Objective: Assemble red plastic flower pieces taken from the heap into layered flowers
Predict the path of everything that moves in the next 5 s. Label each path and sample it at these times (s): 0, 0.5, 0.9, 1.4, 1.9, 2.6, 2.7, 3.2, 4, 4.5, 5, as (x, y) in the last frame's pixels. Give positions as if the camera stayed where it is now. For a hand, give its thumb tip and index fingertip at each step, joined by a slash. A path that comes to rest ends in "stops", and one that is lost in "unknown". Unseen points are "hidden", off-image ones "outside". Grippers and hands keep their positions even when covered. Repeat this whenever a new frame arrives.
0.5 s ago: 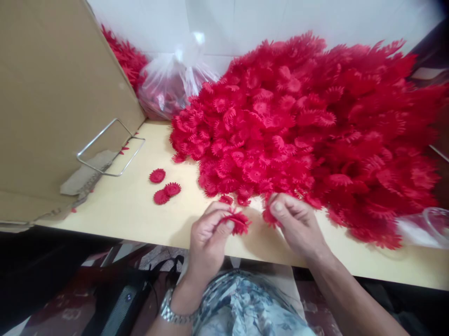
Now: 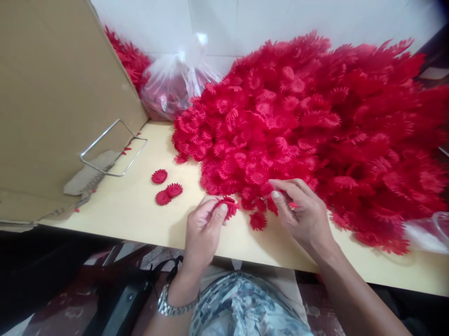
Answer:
layered red plastic flower: (227, 207) (249, 226) (247, 234) (230, 225) (245, 223) (246, 227) (246, 228) (242, 226) (240, 223) stops
left hand: (229, 204)/(234, 212) (246, 219)/(246, 239) (245, 228)/(241, 251) (237, 221)/(239, 226) (240, 220)/(249, 233) (239, 225)/(249, 225) (238, 225)/(248, 225) (248, 234)/(250, 232) (241, 224)/(244, 237) stops
right hand: (275, 195)/(267, 186) (256, 213)/(254, 218) (260, 218)/(255, 225) (271, 195)/(268, 195) (235, 230)/(243, 225) (243, 227)/(239, 228) (244, 227)/(241, 227) (245, 223)/(247, 232) (243, 221)/(257, 241) stops

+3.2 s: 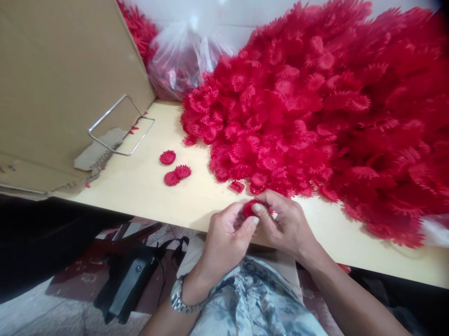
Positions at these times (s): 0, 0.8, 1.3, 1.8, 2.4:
layered red plastic flower: (251, 209) (249, 205) (247, 205) (249, 204) (257, 202)
left hand: (257, 216)/(259, 215) (250, 207)/(252, 219) (250, 207)/(253, 219) (253, 206)/(255, 220) (257, 203)/(257, 204)
right hand: (255, 206)/(256, 215) (254, 203)/(266, 223) (254, 202)/(264, 221) (256, 204)/(264, 221) (254, 205)/(254, 199)

